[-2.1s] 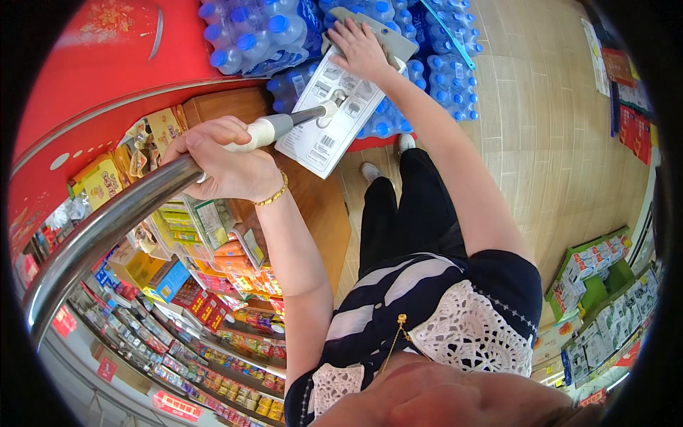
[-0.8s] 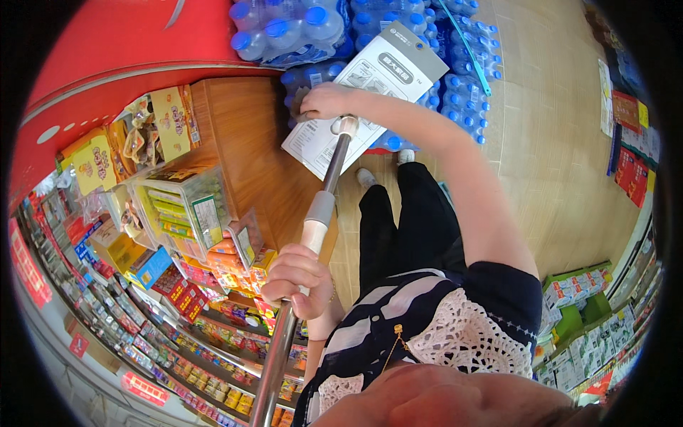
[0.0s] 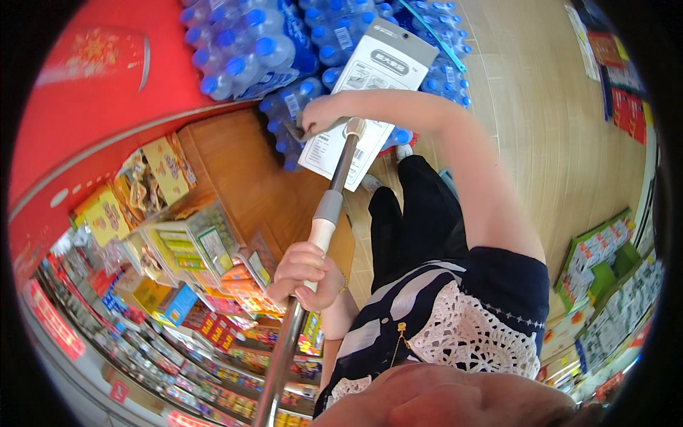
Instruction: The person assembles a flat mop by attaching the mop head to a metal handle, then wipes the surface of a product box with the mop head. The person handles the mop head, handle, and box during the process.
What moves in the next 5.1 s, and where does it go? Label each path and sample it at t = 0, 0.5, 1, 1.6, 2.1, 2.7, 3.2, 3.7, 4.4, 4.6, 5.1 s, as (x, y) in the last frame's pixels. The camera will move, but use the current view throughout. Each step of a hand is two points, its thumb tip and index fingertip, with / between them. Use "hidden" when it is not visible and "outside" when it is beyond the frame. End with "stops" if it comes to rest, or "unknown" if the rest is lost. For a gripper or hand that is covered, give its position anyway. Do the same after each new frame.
flat mop with metal handle and boxed head: (329, 207) (340, 208) (350, 212) (325, 211) (311, 226) (303, 220) (310, 218) (307, 244) (269, 324) (262, 319) (293, 260)
gray cleaning cloth: (302, 129) (365, 27) (370, 27) (422, 125) (336, 104) (304, 168) (330, 102) (250, 233) (299, 251) (287, 252) (310, 147)
left hand: (298, 289)/(297, 281) (310, 291)/(310, 288) (327, 290)/(325, 287) (271, 250)/(276, 251) (180, 350)/(203, 340) (191, 363)/(216, 353) (198, 364)/(223, 355) (195, 368)/(219, 353) (190, 370)/(212, 362) (170, 365)/(197, 353) (140, 341)/(168, 333)
right hand: (314, 130)/(314, 129) (366, 21)/(374, 18) (379, 19)/(385, 22) (428, 115)/(429, 114) (340, 108)/(334, 99) (308, 148)/(309, 149) (341, 91)/(341, 97) (257, 243)/(255, 240) (291, 264)/(272, 252) (274, 256)/(256, 237) (329, 163)/(308, 147)

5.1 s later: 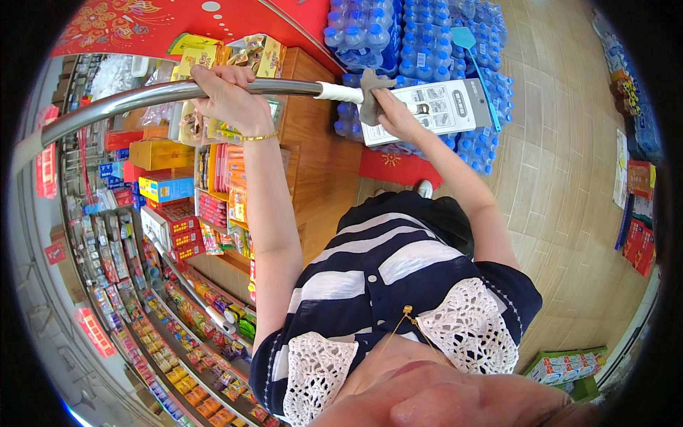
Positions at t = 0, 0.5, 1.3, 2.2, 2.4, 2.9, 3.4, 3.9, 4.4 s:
flat mop with metal handle and boxed head: (344, 94) (296, 86) (198, 166) (201, 281) (240, 314) (268, 379) (224, 359) (243, 297) (253, 275)
gray cleaning cloth: (372, 94) (324, 100) (259, 143) (309, 149) (235, 183) (107, 315) (158, 290) (163, 290) (167, 299)
left hand: (197, 67)/(216, 83) (214, 58)/(222, 62) (50, 228)/(53, 213) (77, 285)/(73, 268) (80, 297)/(77, 283) (94, 319)/(86, 305) (106, 319)/(101, 305) (200, 240)/(203, 200) (246, 251)/(251, 214)
right hand: (379, 113)/(372, 91) (311, 96)/(313, 72) (233, 135)/(233, 115) (296, 138)/(300, 128) (223, 186)/(221, 163) (128, 314)/(100, 317) (137, 294)/(123, 271) (159, 294)/(126, 271) (140, 302)/(141, 332)

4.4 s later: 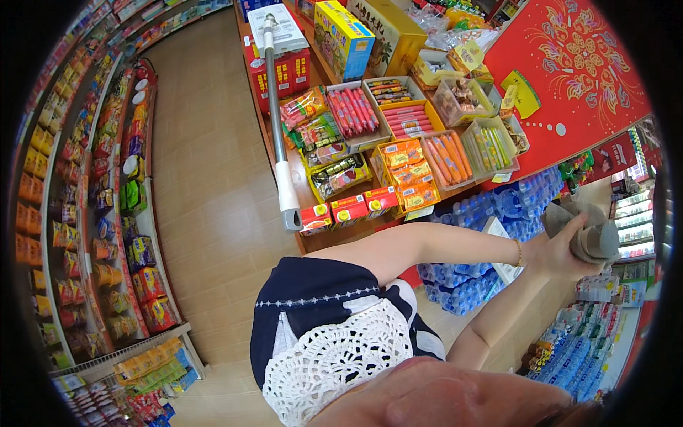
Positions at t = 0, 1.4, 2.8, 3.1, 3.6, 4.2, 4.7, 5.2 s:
flat mop with metal handle and boxed head: (502, 248) (518, 193) (516, 221) (528, 280) (521, 228) (512, 226) (470, 157) (510, 232)
gray cleaning cloth: (571, 222) (508, 162) (522, 193) (529, 162) (512, 135) (476, 137) (480, 203) (541, 215)
left hand: (561, 253)/(564, 244) (529, 189)/(532, 187) (531, 233)/(530, 235) (538, 226)/(537, 227) (529, 200)/(531, 198) (510, 174)/(511, 176) (505, 190)/(505, 180) (510, 202)/(510, 175)
right hand: (589, 208)/(606, 242) (508, 95)/(515, 98) (525, 149)/(516, 132) (514, 170)/(554, 151) (506, 136)/(537, 122) (464, 130)/(493, 112) (470, 187)/(473, 167) (559, 230)/(554, 214)

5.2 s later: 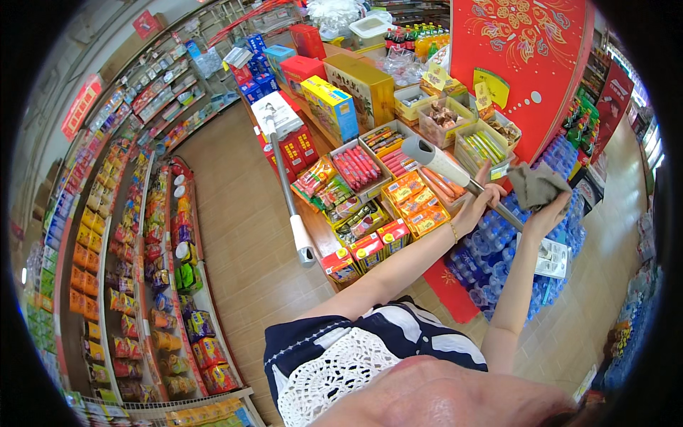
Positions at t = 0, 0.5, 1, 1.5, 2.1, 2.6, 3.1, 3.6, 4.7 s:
flat mop with metal handle and boxed head: (507, 215) (526, 235) (565, 260) (554, 250) (511, 225) (566, 218) (567, 223) (581, 218) (533, 220)
gray cleaning cloth: (536, 185) (476, 205) (531, 251) (512, 229) (488, 223) (525, 180) (523, 197) (503, 229) (534, 251)
left hand: (493, 186)/(485, 162) (479, 190)/(484, 170) (513, 231)/(513, 237) (478, 177)/(488, 182) (508, 191)/(500, 210) (554, 148)/(542, 174) (561, 174)/(552, 195) (547, 177)/(538, 194) (475, 189)/(476, 199)
right hand: (559, 189)/(549, 176) (477, 215)/(488, 198) (523, 257)/(533, 250) (510, 240)/(519, 237) (480, 229)/(491, 220) (521, 193)/(530, 188) (518, 208)/(527, 201) (499, 230)/(504, 224) (542, 251)/(548, 246)

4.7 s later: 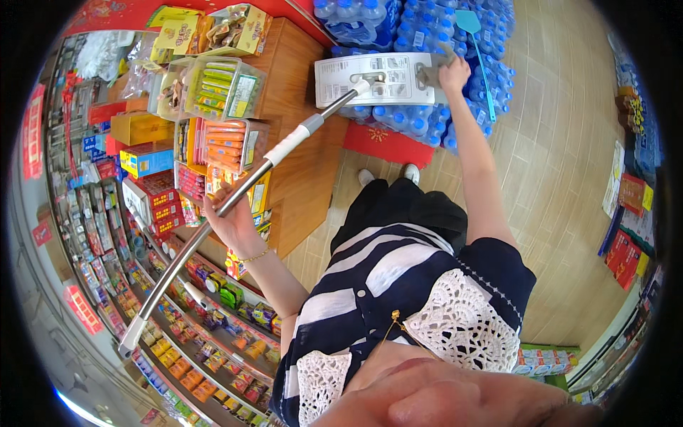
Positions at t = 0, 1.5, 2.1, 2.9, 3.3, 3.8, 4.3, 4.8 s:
flat mop with metal handle and boxed head: (303, 131) (290, 144) (289, 145) (287, 147) (287, 147) (297, 153) stops
gray cleaning cloth: (433, 70) (462, 142) (450, 175) (453, 173) (469, 115) (367, 85) (416, 106) (417, 110)
left hand: (202, 198)/(211, 202) (222, 175)/(235, 170) (228, 183)/(238, 181) (287, 179)/(292, 178) (349, 129)/(358, 129) (362, 105)/(368, 101) stops
right hand: (445, 64)/(452, 53) (465, 145)/(464, 133) (447, 188)/(448, 179) (448, 184)/(451, 181) (451, 134)/(467, 115) (380, 103)/(368, 79) (422, 125)/(420, 98) (428, 129)/(416, 105)

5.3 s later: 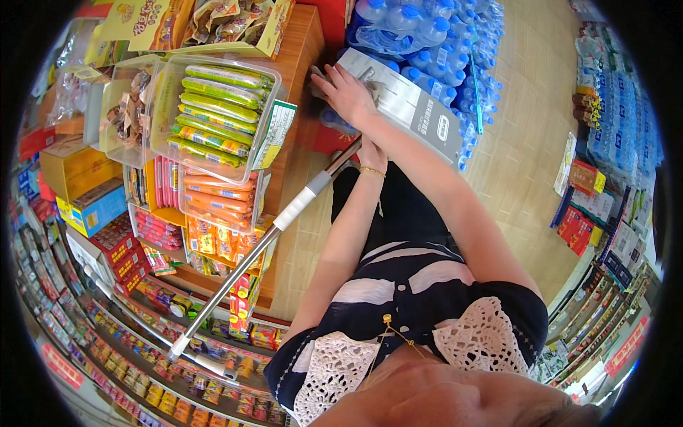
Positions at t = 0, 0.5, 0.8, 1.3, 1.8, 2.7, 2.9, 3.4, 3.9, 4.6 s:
flat mop with metal handle and boxed head: (307, 194) (318, 196) (322, 198) (324, 196) (324, 200) (390, 86) (424, 117) (412, 109) (398, 103) (382, 107)
gray cleaning cloth: (329, 85) (328, 85) (329, 90) (394, 86) (427, 97) (439, 101) (447, 125) (450, 130) (459, 134) (426, 92)
left hand: (367, 127)/(374, 122) (375, 151)/(366, 134) (377, 146)/(373, 129) (381, 141)/(374, 124) (376, 147)/(369, 129) (376, 116)/(375, 104) (404, 133)/(404, 122) (403, 132)/(400, 121) (380, 126)/(375, 117) (382, 141)/(366, 136)
right hand: (328, 94)/(315, 73) (337, 92)/(327, 76) (339, 96)/(328, 82) (398, 86)/(404, 80) (424, 106)/(423, 98) (429, 111)/(429, 112) (434, 132)/(434, 132) (438, 137)/(437, 136) (453, 151)/(456, 143) (414, 101)/(419, 93)

